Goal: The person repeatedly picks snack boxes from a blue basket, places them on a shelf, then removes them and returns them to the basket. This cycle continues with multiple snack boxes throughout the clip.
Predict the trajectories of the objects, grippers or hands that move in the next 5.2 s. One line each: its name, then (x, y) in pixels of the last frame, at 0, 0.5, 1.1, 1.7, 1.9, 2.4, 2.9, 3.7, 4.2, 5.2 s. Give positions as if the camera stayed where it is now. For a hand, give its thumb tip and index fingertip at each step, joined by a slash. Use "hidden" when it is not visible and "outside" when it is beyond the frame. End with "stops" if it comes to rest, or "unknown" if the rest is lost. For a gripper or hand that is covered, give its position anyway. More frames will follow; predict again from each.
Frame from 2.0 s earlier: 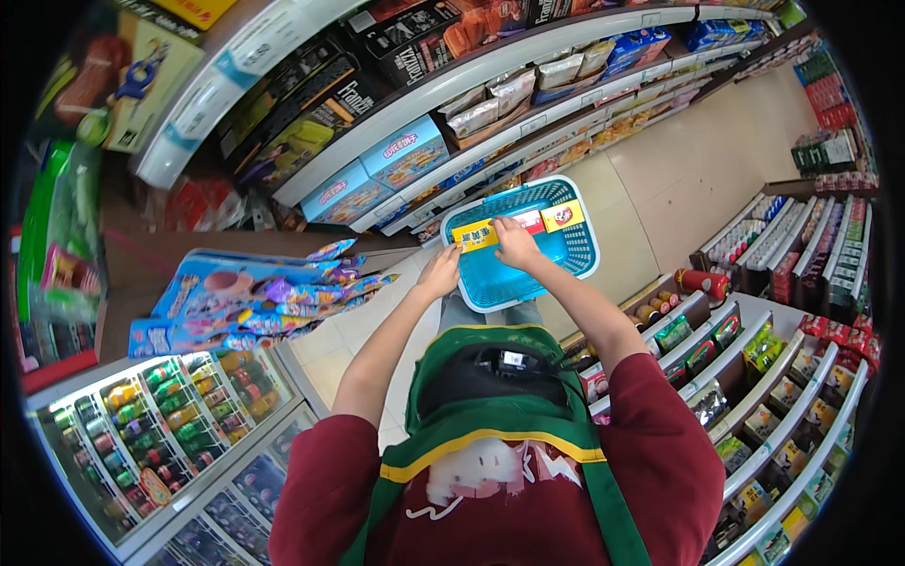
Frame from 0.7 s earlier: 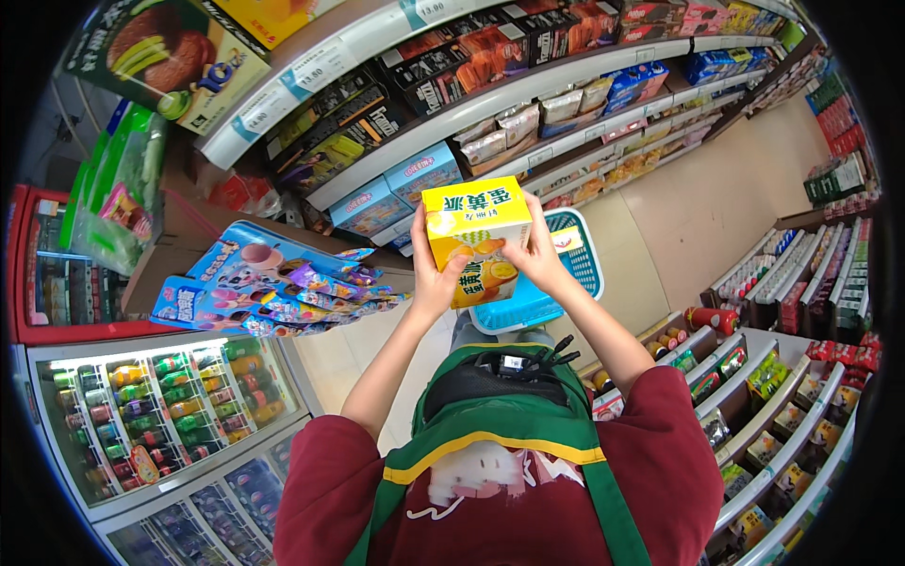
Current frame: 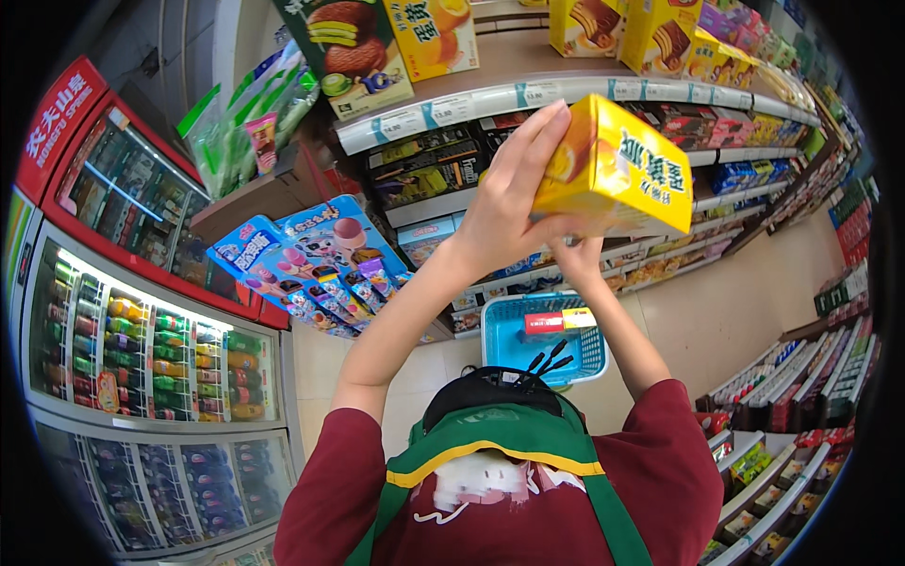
large yellow egg-yolk pie box: (605, 170) (487, 6) (433, 15) (430, 17) stops
red chocolate pie box: (544, 323) (544, 323) (544, 323) (544, 323) (544, 323) (544, 323) (544, 323) (536, 329) (503, 326) (653, 300)
left hand: (580, 224)/(555, 114) (484, 117)/(455, 55) (478, 116)/(461, 65) (474, 118)/(457, 68) (471, 117)/(456, 68) (471, 134)/(472, 97) (511, 310)/(517, 305) (520, 342)/(522, 322) (471, 337)/(463, 303) (548, 307)/(534, 247)
right hand: (537, 232)/(543, 223) (496, 37)/(512, 14) (454, 53)/(461, 28) (478, 6)/(453, 21) (474, 10)/(451, 22) (554, 58)/(561, 34) (561, 324)/(561, 319) (542, 380)/(554, 366) (537, 354)/(548, 321) (624, 290)/(622, 268)

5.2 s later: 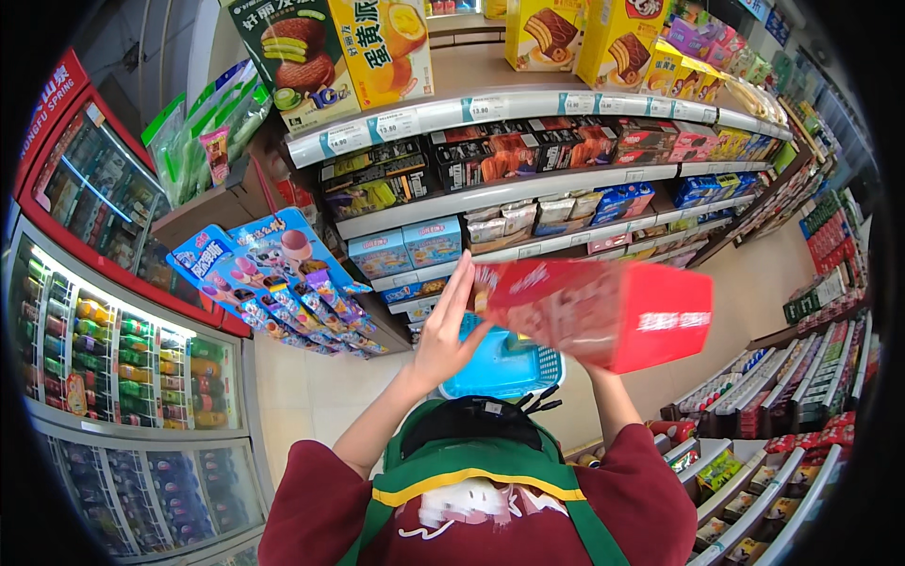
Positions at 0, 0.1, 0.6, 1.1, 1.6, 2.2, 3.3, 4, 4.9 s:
red chocolate pie box: (601, 314) (607, 251) (569, 9) (494, 22) (474, 15) (463, 9) (453, 19) (431, 58) (420, 17)
left hand: (490, 321)/(473, 262) (488, 291)/(469, 225) (499, 155)/(493, 85) (498, 149)/(492, 85) (482, 144)/(473, 84) (473, 139)/(471, 87) (473, 137)/(468, 87) (469, 130)/(455, 81) (505, 349)/(513, 336)
right hand: (572, 304)/(571, 282) (567, 277)/(579, 252) (554, 57)/(568, 44) (520, 58)/(525, 42) (498, 60)/(505, 53) (483, 83)/(504, 43) (484, 73)/(504, 33) (591, 189)/(586, 179) (542, 357)/(542, 344)

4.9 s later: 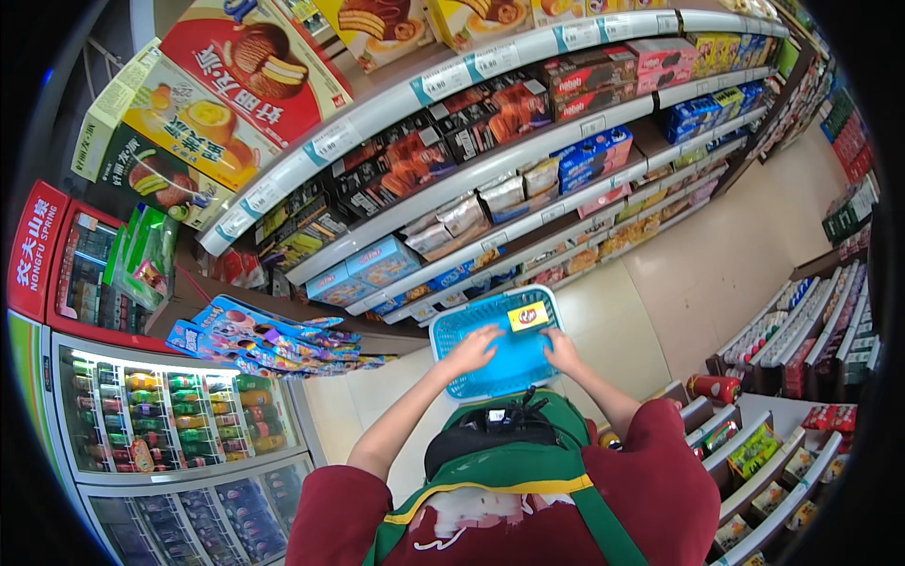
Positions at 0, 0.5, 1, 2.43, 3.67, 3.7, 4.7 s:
yellow Q cake box: (478, 18) (478, 18) outside (515, 331) (524, 331) (524, 331) (526, 340)
left hand: (492, 349)/(500, 333) (409, 7)/outside (439, 18)/outside (502, 354)/(499, 315) (513, 351)/(515, 315) (513, 353)/(516, 314) (480, 368)/(487, 358)
right hand: (544, 344)/(542, 330) outside outside (533, 342)/(520, 309) (537, 331)/(529, 310) (538, 332)/(529, 311) (579, 365)/(575, 340)

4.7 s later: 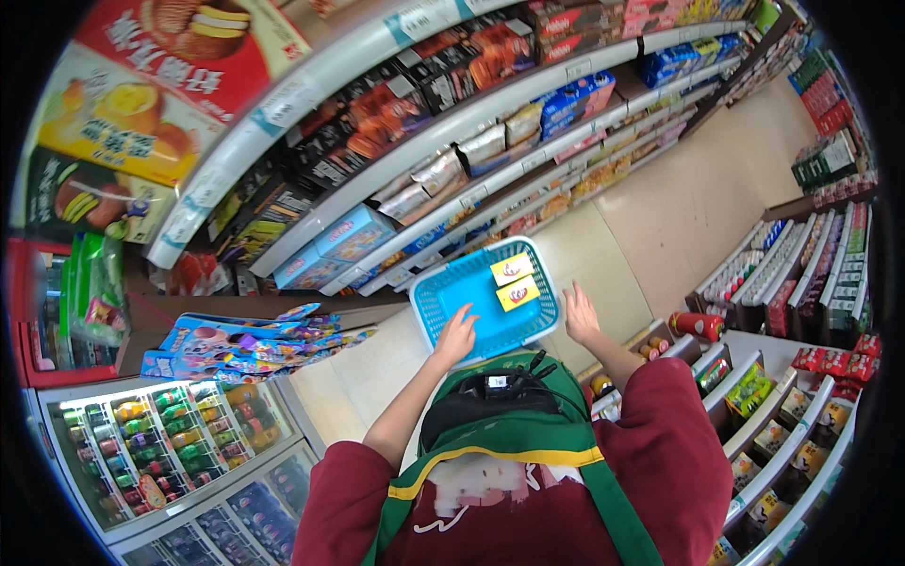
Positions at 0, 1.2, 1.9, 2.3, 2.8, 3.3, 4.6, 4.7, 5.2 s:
yellow Q cake box: hidden outside outside (380, 293) (405, 351) (435, 336) (519, 322) (522, 316) (523, 314)
left hand: (472, 330)/(478, 318) outside (390, 47)/(290, 6) (421, 323)/(385, 293) (434, 350)/(384, 317) (441, 357)/(414, 315) (514, 330)/(487, 318) (515, 319)/(489, 314) (522, 317)/(499, 306)
right hand: (571, 315)/(564, 291) outside (431, 11)/outside (467, 305)/(465, 230) (450, 354)/(413, 295) (470, 338)/(448, 300) (539, 326)/(529, 304) (542, 324)/(531, 300) (546, 319)/(531, 298)

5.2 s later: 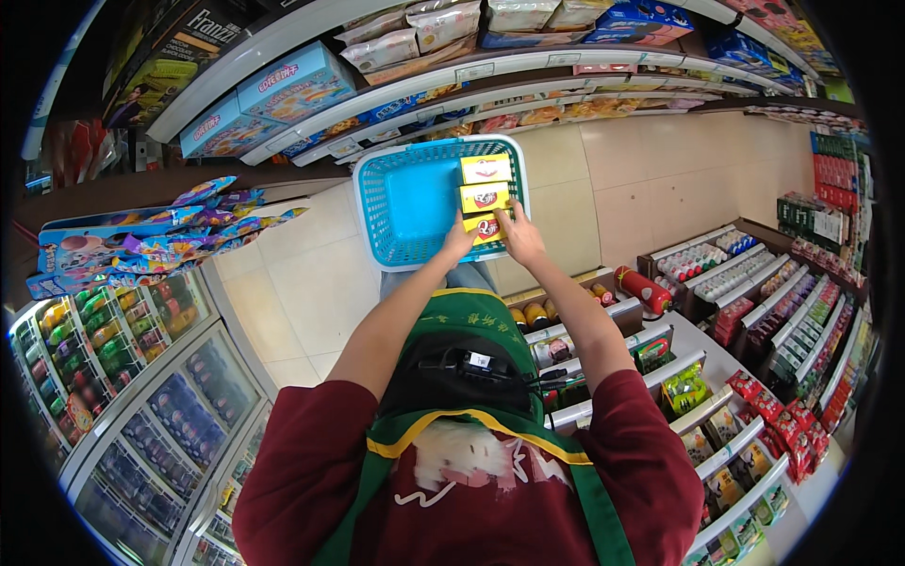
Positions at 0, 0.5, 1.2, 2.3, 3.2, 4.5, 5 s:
left hand: (479, 226)/(454, 206) (462, 224)/(452, 207) (482, 231)/(454, 207) (435, 236)/(430, 208) (430, 249)/(437, 209) unknown
right hand: (506, 238)/(498, 210) (491, 233)/(502, 212) (502, 221)/(514, 209) (516, 224)/(531, 206) (590, 238)/(605, 215) unknown

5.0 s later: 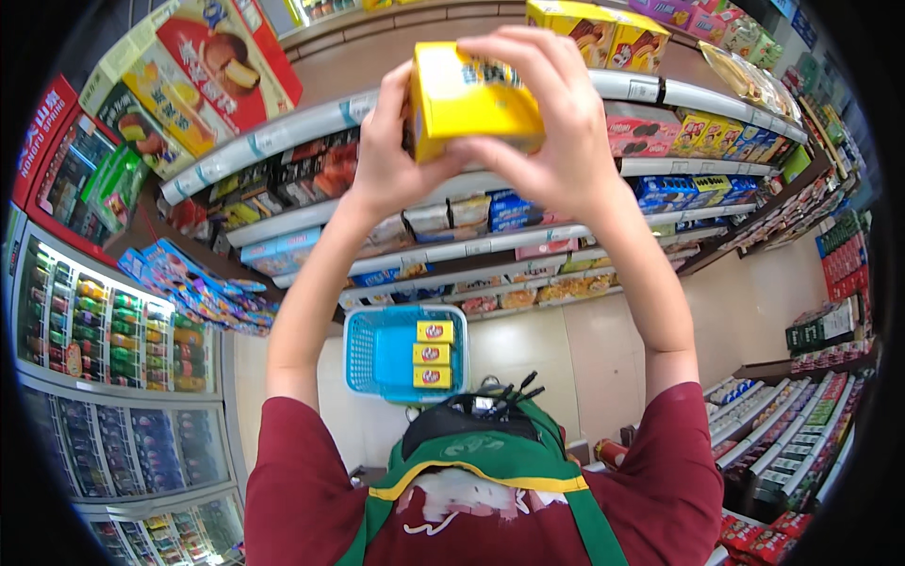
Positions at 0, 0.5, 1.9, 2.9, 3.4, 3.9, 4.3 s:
small yellow egg-yolk pie box: (475, 99) (360, 364) (370, 383) (408, 382) (399, 372) (396, 377) (393, 377)
left hand: (477, 149)/(427, 65) (372, 387)/(328, 341) (366, 398)/(354, 364) (392, 391)/(390, 374) (391, 381)/(383, 373) (390, 380)/(387, 372) (388, 379)/(374, 367)
right hand: (466, 142)/(473, 55) (365, 396)/(338, 349) (367, 391)/(371, 367) (404, 389)/(414, 371) (399, 377)/(407, 361) (396, 386)/(405, 366) (396, 390)/(414, 365)

